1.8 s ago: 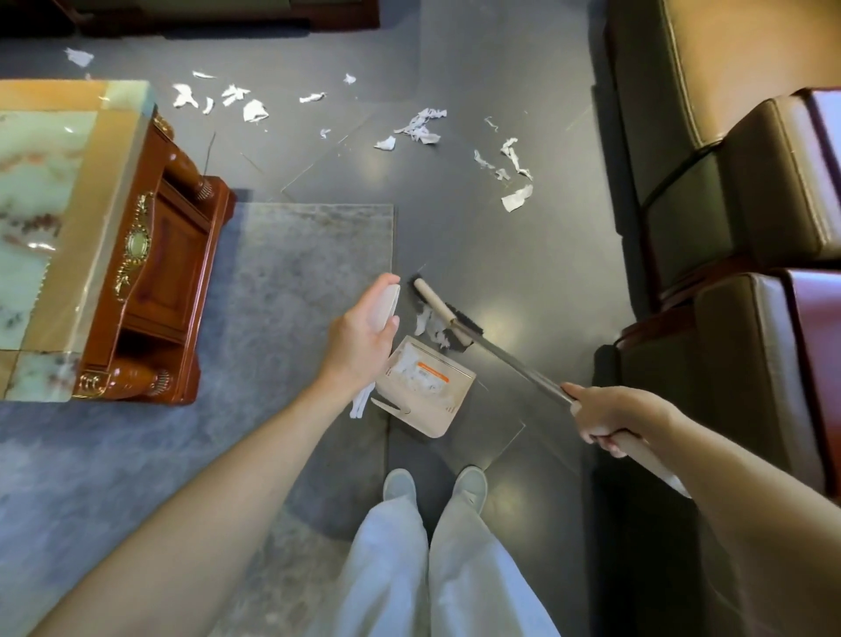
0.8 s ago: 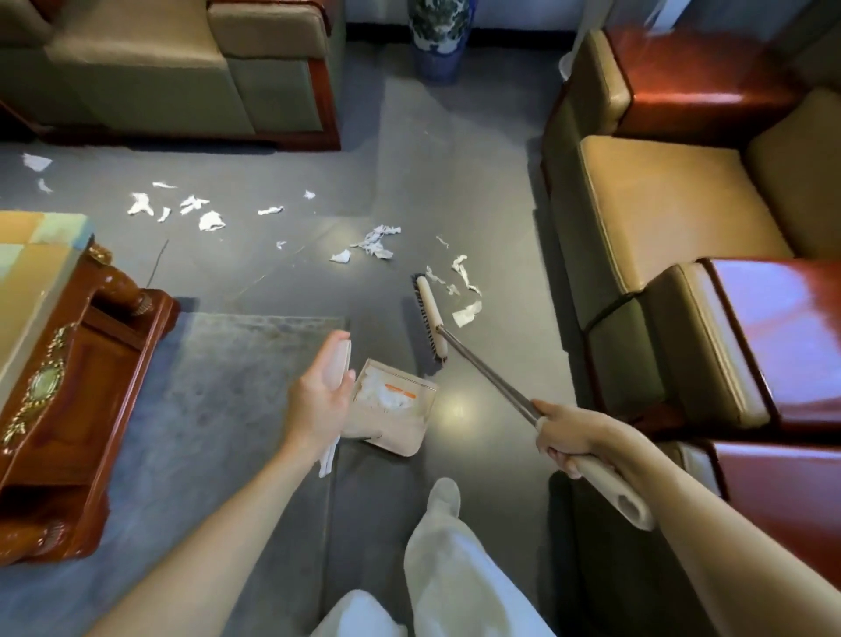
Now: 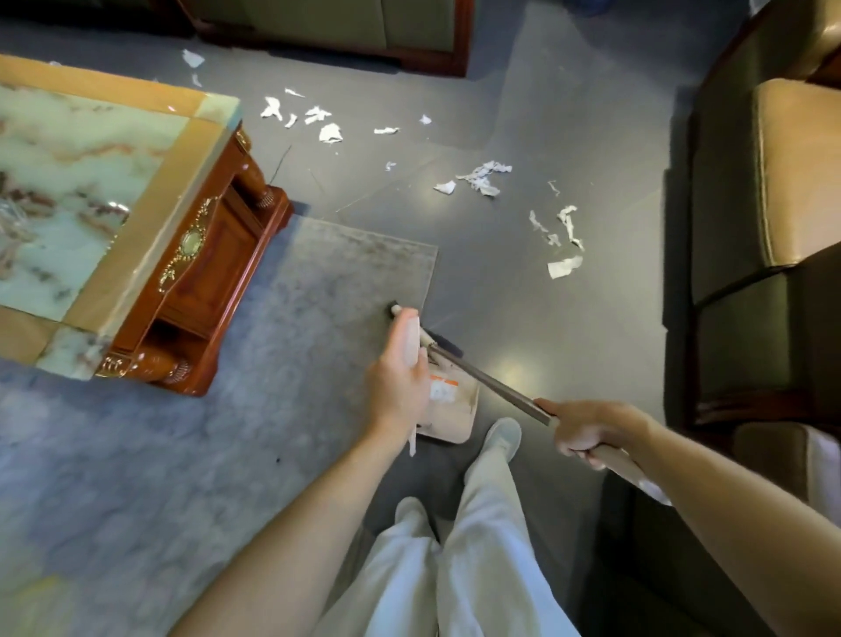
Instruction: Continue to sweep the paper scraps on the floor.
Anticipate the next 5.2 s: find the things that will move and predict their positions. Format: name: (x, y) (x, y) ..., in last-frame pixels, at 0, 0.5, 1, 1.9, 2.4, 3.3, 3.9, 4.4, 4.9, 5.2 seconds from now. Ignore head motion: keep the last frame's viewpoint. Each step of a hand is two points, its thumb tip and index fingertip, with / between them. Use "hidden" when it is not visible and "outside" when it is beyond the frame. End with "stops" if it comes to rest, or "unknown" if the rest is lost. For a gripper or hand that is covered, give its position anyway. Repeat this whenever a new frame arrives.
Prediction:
long-handled broom: (493, 384) (609, 342) (692, 204) (664, 170) (695, 232) (498, 448) (616, 374) (678, 171) (625, 179) (650, 147)
beige long-handled dustpan: (443, 401) (496, 345) (572, 198) (576, 147) (570, 276) (443, 496) (500, 424) (579, 216) (579, 152) (572, 133)
left hand: (419, 349)/(412, 313) (467, 305)/(464, 273) (525, 150)/(548, 110) (563, 103)/(572, 73) (519, 234)/(524, 197) (390, 450)/(377, 408) (460, 401)/(448, 357) (527, 192)/(522, 159) (541, 110)/(543, 76) (542, 101)/(542, 71)
right hand: (575, 442)/(530, 397) (701, 427)/(656, 370) (728, 254)/(716, 228) (728, 202)/(696, 192) (764, 283)/(726, 248) (584, 495)/(530, 449) (739, 460)/(665, 396) (739, 212)/(705, 188) (686, 207)/(648, 197) (755, 168)/(698, 159)

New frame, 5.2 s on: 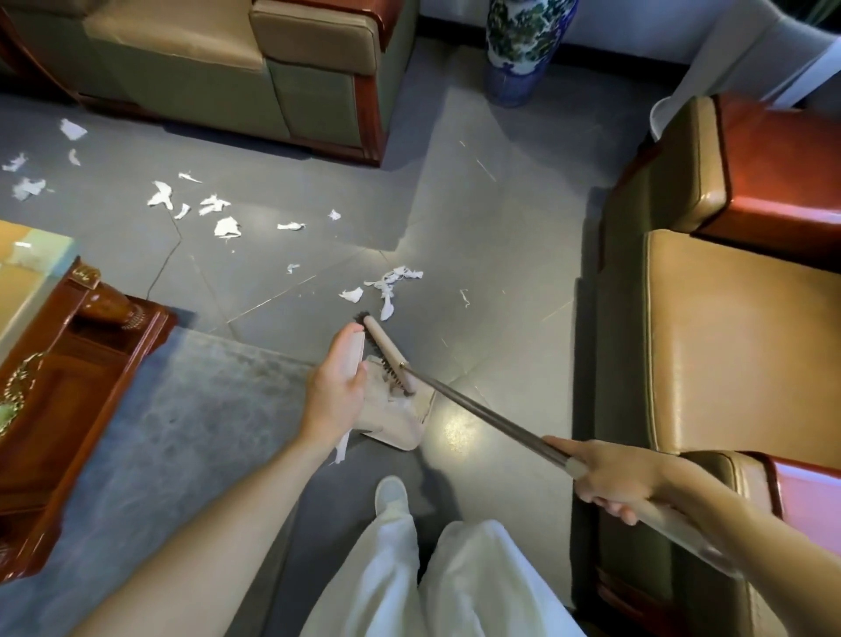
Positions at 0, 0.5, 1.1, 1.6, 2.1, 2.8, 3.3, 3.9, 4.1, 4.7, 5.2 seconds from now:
long-handled broom: (489, 416) (540, 292) (493, 225) (448, 221) (475, 235) (452, 216) (430, 234) (355, 102) (334, 86) (307, 130) (250, 62)
beige long-handled dustpan: (393, 408) (425, 324) (456, 268) (423, 257) (415, 244) (380, 252) (371, 251) (296, 162) (278, 152) (245, 144) (190, 107)
tangled white paper clump: (390, 285) (390, 285) (425, 226) (403, 236) (380, 256) hidden hidden hidden hidden hidden hidden
left hand: (360, 366)/(360, 329) (379, 293)/(382, 260) (387, 264)/(384, 233) (368, 241)/(351, 213) (359, 214)/(350, 179) (331, 232)/(317, 204) (309, 223)/(295, 194) (231, 169)/(207, 143) (211, 148)/(188, 131) (183, 137)/(162, 114) (139, 108)/(110, 85)
right hand: (586, 492)/(541, 435) (581, 341)/(565, 312) (548, 247)/(520, 236) (501, 230)/(483, 231) (563, 226)/(517, 227) (520, 220)/(491, 222) (512, 234)/(471, 235) (416, 106)/(393, 116) (386, 85)/(367, 99) (369, 96)/(342, 122) (314, 40)/(284, 58)

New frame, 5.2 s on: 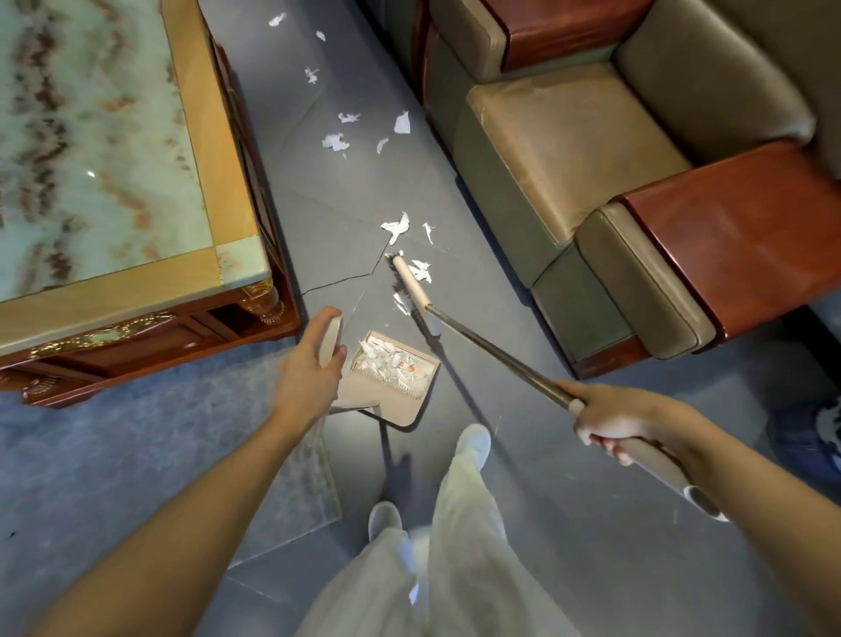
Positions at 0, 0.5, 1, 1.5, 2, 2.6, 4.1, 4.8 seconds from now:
long-handled broom: (506, 360) (497, 183) (469, 176) (515, 190) (444, 62) outside outside (354, 10)
beige long-handled dustpan: (388, 380) (423, 260) (437, 201) (435, 182) (361, 62) outside outside outside
forked white paper scrap: (397, 227) (397, 227) (384, 246) hidden hidden hidden hidden hidden
flat white paper scrap: (402, 123) (402, 123) (402, 123) (402, 123) (402, 123) (402, 123) (402, 123) (315, 0)
left hand: (342, 343)/(341, 305) (384, 232)/(378, 199) (392, 194)/(381, 166) (392, 157)/(383, 128) (328, 51)/(321, 21) outside outside outside
right hand: (590, 434)/(545, 385) (556, 209)/(527, 200) (522, 179)/(491, 183) (608, 187)/(557, 189) (509, 72)/(478, 69) outside/(427, 1) outside (379, 13)/(372, 22)

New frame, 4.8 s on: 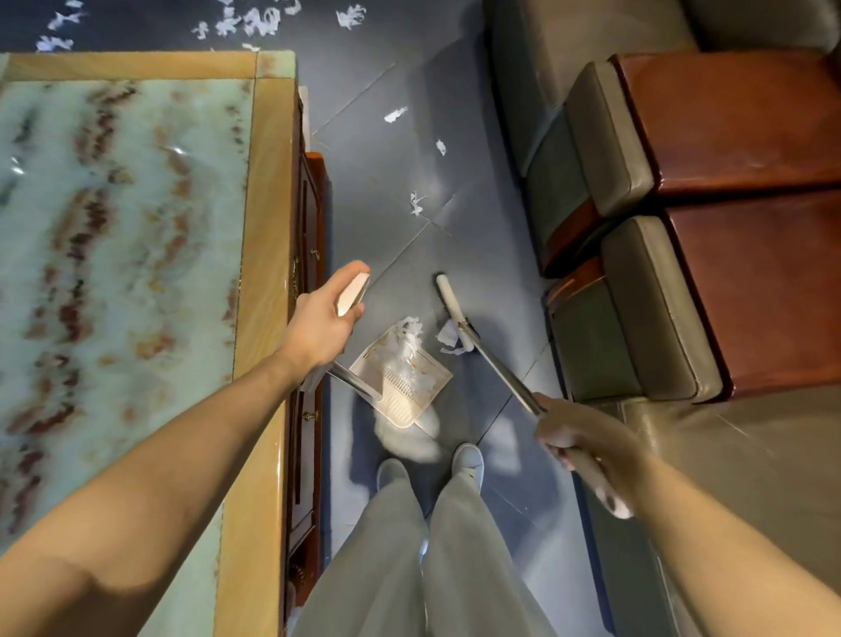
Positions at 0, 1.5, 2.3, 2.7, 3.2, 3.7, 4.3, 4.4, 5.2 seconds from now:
long-handled broom: (506, 377) (494, 90) (461, 86) outside outside outside outside outside outside
beige long-handled dustpan: (398, 377) (421, 103) (402, 32) outside outside outside outside outside outside
small oblong paper scrap: (394, 114) (394, 114) (394, 114) (394, 114) (394, 114) outside hidden hidden hidden
left hand: (359, 302)/(372, 269) (379, 60)/(376, 23) (359, 7)/outside outside outside outside outside outside outside
right hand: (550, 435)/(529, 397) (547, 110)/(518, 111) (527, 94)/(492, 91) (541, 5)/outside outside outside outside outside outside

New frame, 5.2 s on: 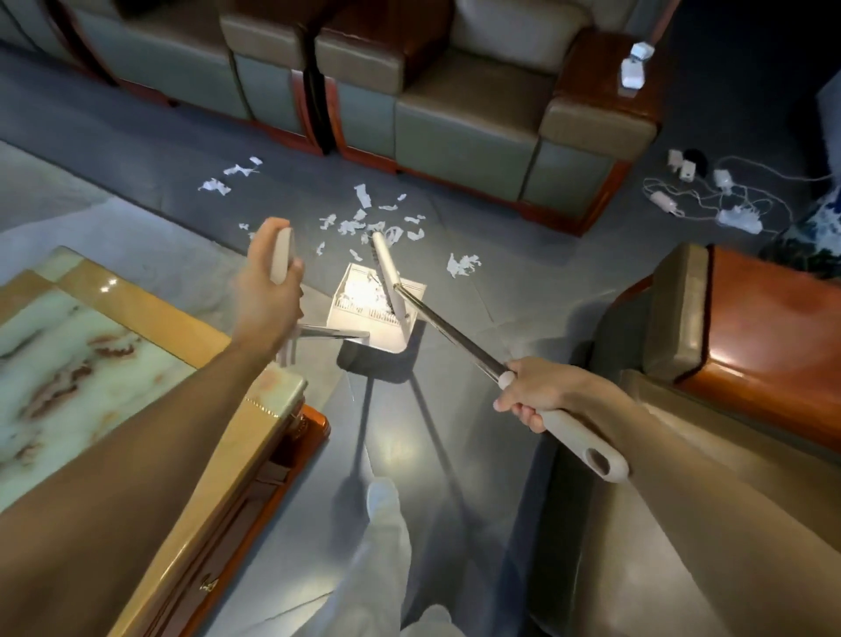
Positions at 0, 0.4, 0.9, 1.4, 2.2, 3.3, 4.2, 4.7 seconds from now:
long-handled broom: (453, 335) (350, 176) (214, 56) (40, 12) outside outside outside outside
beige long-handled dustpan: (372, 310) (256, 141) (134, 26) outside outside outside outside outside
left hand: (295, 255)/(289, 223) (195, 99)/(186, 62) outside outside outside outside outside outside
right hand: (496, 406)/(492, 389) (395, 215)/(388, 206) (257, 76)/(243, 67) (83, 19)/(68, 20) outside outside outside outside

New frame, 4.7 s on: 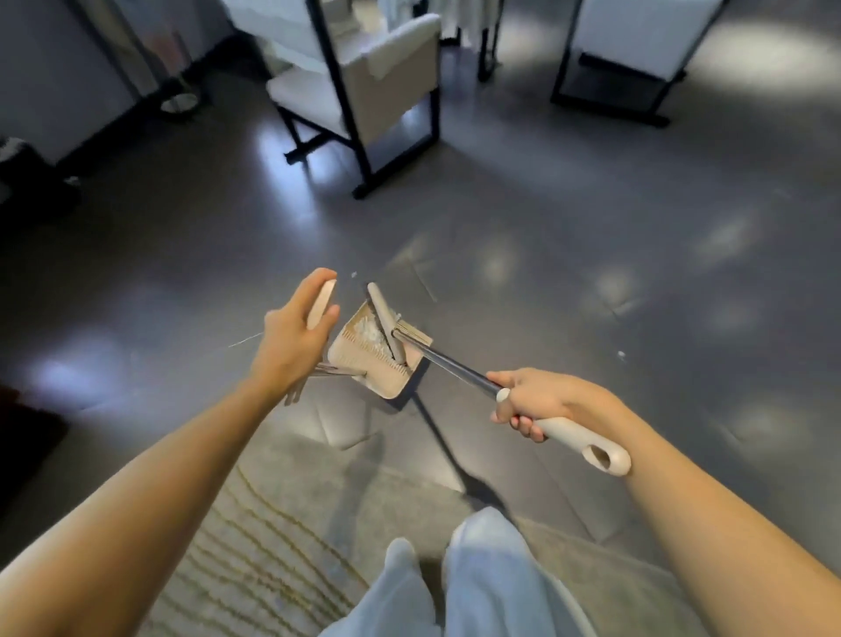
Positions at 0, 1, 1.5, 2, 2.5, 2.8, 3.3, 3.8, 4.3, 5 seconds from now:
long-handled broom: (453, 366) (751, 296) (753, 294) (707, 322) (610, 275) (501, 224) (435, 210) (529, 254) (544, 270) (428, 234)
beige long-handled dustpan: (376, 351) (650, 273) (689, 260) (674, 276) (573, 249) (464, 210) (384, 212) (448, 257) (454, 273) (404, 236)
left hand: (336, 304)/(336, 274) (650, 219)/(654, 206) (679, 197)/(684, 187) (667, 220)/(672, 210) (535, 197)/(544, 183) (421, 175)/(422, 162) (362, 179)/(358, 167) (427, 211)/(435, 201) (431, 236)/(429, 226) (358, 199)/(353, 192)
right hand: (503, 415)/(480, 378) (770, 327)/(771, 315) (772, 321)/(765, 311) (737, 358)/(716, 344) (633, 300)/(616, 288) (532, 243)/(516, 236) (465, 225)/(455, 225) (544, 284)/(540, 284) (554, 300)/(551, 298) (449, 248)/(441, 252)

